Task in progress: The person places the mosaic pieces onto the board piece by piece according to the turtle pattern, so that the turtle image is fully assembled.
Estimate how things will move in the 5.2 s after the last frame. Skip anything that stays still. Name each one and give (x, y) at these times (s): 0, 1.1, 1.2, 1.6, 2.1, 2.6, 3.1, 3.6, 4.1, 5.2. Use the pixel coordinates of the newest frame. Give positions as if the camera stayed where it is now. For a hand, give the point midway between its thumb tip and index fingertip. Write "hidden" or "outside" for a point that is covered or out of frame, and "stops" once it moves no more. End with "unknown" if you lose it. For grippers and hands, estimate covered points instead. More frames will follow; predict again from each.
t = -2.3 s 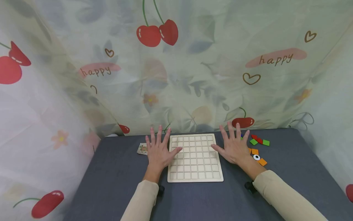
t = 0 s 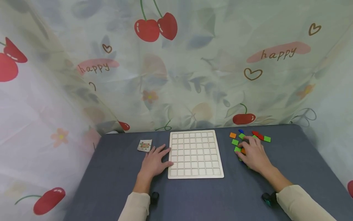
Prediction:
green square tile: (237, 149) (218, 143) (214, 143) (202, 141) (190, 143) (180, 144) (175, 146) stops
right hand: (235, 149) (216, 142) (213, 142) (201, 141) (189, 143) (180, 144) (174, 145) (173, 145) (175, 142) unknown

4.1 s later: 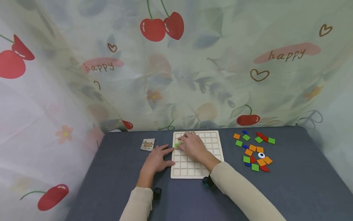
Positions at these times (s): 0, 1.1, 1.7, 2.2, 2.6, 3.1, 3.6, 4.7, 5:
green square tile: (239, 143) (239, 143) (239, 143) (239, 143) (239, 143) (238, 141) (227, 142) (197, 142) (189, 146)

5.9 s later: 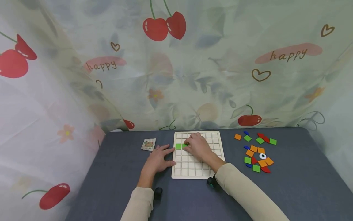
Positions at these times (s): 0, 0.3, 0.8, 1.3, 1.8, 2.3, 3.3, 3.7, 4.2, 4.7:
orange square tile: (238, 137) (238, 137) (238, 137) (238, 137) (238, 137) (237, 138) (236, 140) (232, 139) (215, 142) (198, 147)
right hand: (184, 145) (184, 144) (189, 140) (202, 143) (217, 143) (229, 140) (233, 139) (229, 138) (213, 141) (197, 146)

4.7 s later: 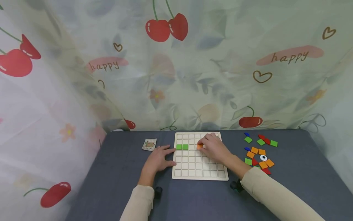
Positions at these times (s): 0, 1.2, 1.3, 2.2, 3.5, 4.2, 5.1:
orange square tile: (199, 147) (185, 153) stops
orange square tile: (250, 155) (250, 155) (250, 155) (250, 155) (250, 155) (251, 154) (242, 149)
right hand: (198, 146) (184, 152) (184, 152) (187, 149) (239, 149) (247, 154) (238, 149)

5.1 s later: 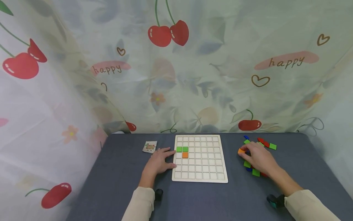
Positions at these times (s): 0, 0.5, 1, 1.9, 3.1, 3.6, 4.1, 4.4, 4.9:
orange square tile: (241, 152) (219, 149) (199, 157) (191, 161) stops
right hand: (238, 151) (217, 149) (198, 156) (190, 160) (207, 152) (226, 154) (242, 157) (244, 162) (243, 160)

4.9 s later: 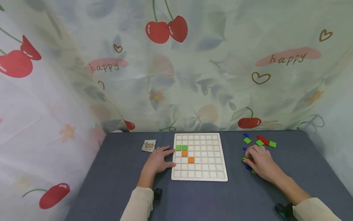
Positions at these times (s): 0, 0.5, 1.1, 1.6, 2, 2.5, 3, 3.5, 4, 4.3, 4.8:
green square tile: (245, 159) (233, 155) (213, 155) (197, 152) (190, 153) stops
right hand: (242, 159) (230, 154) (211, 155) (195, 151) (189, 152) (189, 151) (194, 148) (206, 147) (223, 149) (235, 147) (243, 149)

